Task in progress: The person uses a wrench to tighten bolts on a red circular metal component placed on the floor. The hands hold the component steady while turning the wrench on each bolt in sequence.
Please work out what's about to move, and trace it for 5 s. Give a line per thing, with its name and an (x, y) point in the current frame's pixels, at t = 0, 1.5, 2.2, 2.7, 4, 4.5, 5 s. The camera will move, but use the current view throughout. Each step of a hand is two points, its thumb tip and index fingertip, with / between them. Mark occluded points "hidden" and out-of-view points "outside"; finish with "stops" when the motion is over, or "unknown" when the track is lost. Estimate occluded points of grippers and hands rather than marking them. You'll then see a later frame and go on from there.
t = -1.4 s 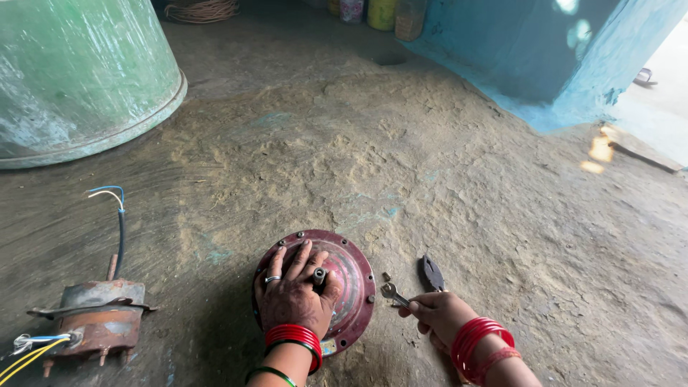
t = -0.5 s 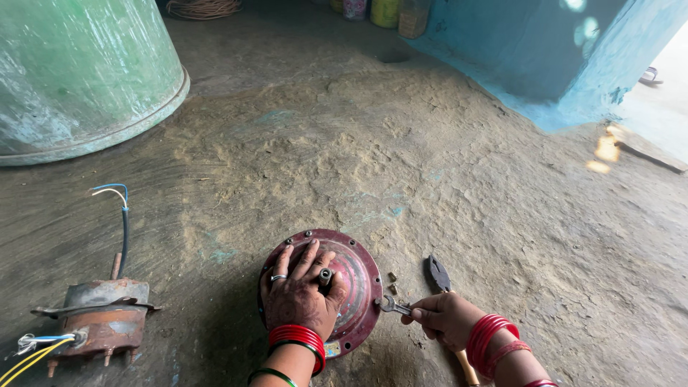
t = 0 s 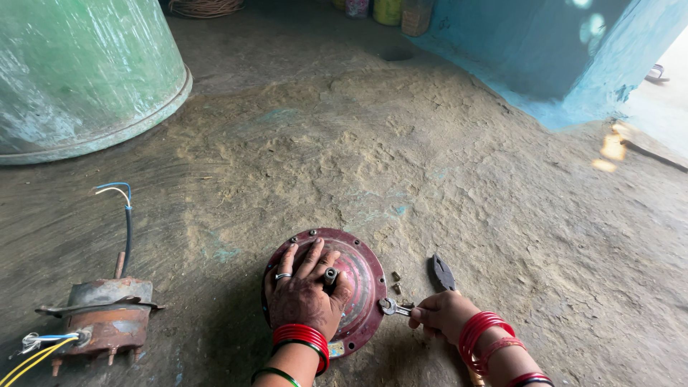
steel open-ended wrench: (409, 312) (390, 318) (398, 325) (408, 323) (383, 318) (415, 318) (404, 318)
small hex bolt: (384, 303) (378, 295) (368, 334) (373, 320) (367, 300) (379, 306) (382, 311)
left hand: (345, 277)/(335, 250) (341, 272)/(330, 249) (342, 284)/(344, 262) (344, 273)/(343, 254) (342, 273)/(334, 248) (346, 272)/(338, 251) (347, 273)/(344, 252)
right hand: (410, 311)/(413, 326) (389, 319)/(395, 345) (407, 323)/(412, 333) (410, 324)/(420, 339) (386, 321)/(391, 349) (415, 315)/(421, 338) (407, 317)/(411, 335)

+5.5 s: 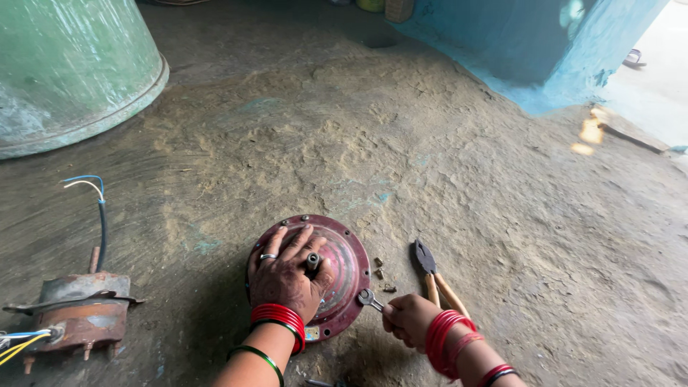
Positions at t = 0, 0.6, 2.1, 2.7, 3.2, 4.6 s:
steel open-ended wrench: (383, 309) (355, 284) (389, 291) (388, 296) (383, 301) (377, 309)
left hand: (327, 260)/(322, 239) (320, 256)/(304, 237) (327, 262)/(315, 240) stops
right hand: (384, 307)/(392, 329) (354, 275)/(342, 287) (391, 291)/(394, 302) (388, 294)/(397, 312) (382, 297)/(392, 323) (376, 307)/(378, 331)

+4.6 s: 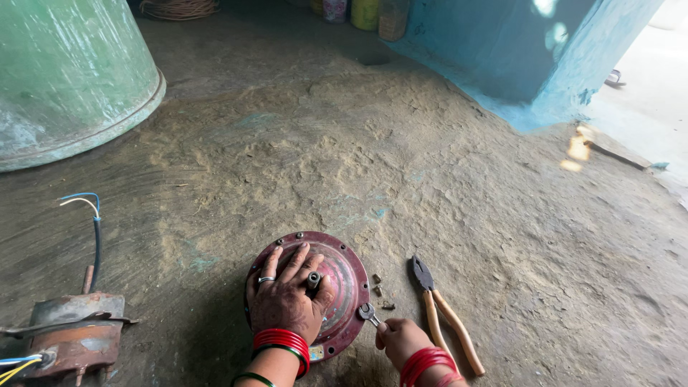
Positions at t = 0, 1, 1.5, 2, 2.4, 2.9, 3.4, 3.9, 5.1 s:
steel open-ended wrench: (380, 326) (394, 350) stops
small hex bolt: (364, 309) (359, 321) (359, 321) (345, 340) (348, 343) (348, 333) hidden hidden hidden
small hex bolt: (387, 306) (387, 306) (387, 306) (391, 300) (378, 301) (366, 308) (364, 313) hidden hidden
left hand: (328, 279)/(319, 254) (332, 276)/(334, 260) (322, 263)/(329, 254) (328, 279)/(317, 249) (329, 278)/(317, 247) (322, 267)/(311, 246) stops
right hand: (377, 324)/(380, 349) (407, 351)/(392, 342) (403, 313)/(397, 303) (392, 304)/(391, 299) (384, 297)/(377, 292) (371, 316)/(368, 304) (366, 317)/(363, 302) (361, 320)/(366, 310) (364, 329)/(375, 319)

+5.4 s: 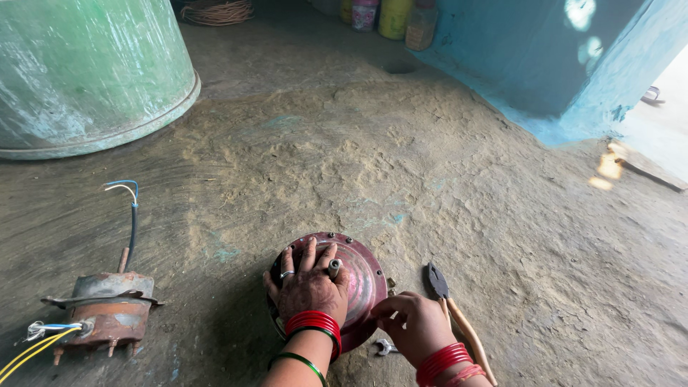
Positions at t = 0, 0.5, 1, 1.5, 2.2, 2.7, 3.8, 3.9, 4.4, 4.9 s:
right hand: (374, 324)/(373, 312) (381, 318)/(395, 318) (377, 313)/(378, 301) (377, 312)/(379, 292) (378, 313)/(386, 297) (378, 313)/(383, 291) (379, 314)/(381, 294) (378, 310)/(383, 304) (378, 309)/(391, 307) (378, 312)/(387, 302)

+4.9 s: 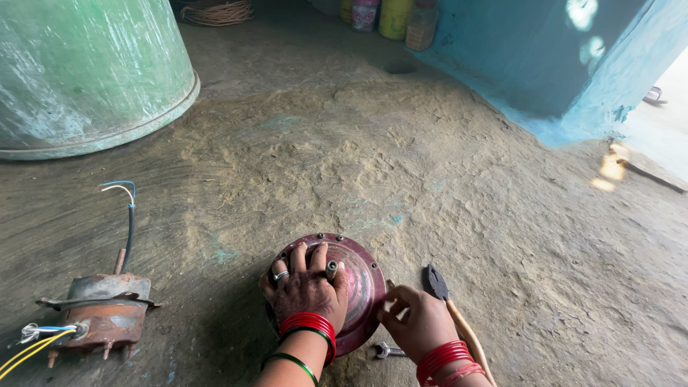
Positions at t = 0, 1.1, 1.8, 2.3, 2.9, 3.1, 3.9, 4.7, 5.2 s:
steel open-ended wrench: (400, 353) (400, 353) (402, 351) (404, 359) (405, 327) (400, 328) (384, 330) (412, 316) (421, 317)
right hand: (377, 315)/(387, 304) (381, 312)/(382, 301) (411, 360)/(413, 344) (408, 371)/(408, 356) (408, 327)/(404, 345) (403, 326)/(398, 344) (381, 326)/(375, 340) (423, 315)/(423, 315) (436, 327)/(431, 334)

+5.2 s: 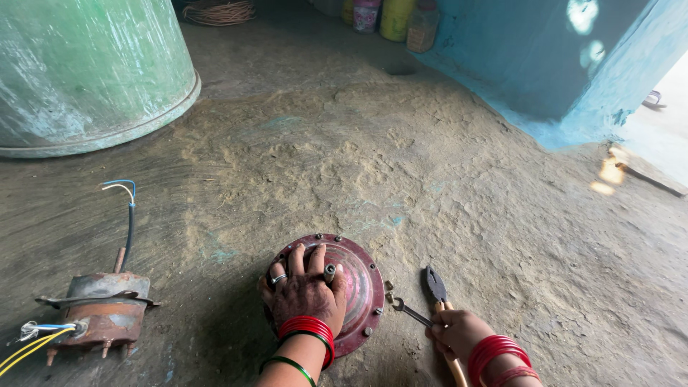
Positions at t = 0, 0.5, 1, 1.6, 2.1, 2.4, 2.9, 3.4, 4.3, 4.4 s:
steel open-ended wrench: (419, 318) (406, 325) (405, 323) (388, 336) (397, 330) (410, 328) (404, 322) (360, 344) (406, 324) (404, 324)
right hand: (434, 329)/(429, 336) (423, 331)/(423, 347) (418, 328)/(420, 346) (389, 342)/(388, 364) (401, 335)/(396, 345) (417, 331)/(410, 342) (412, 326)/(409, 338) (362, 335)/(347, 337) (411, 325)/(408, 339) (407, 324)/(406, 339)

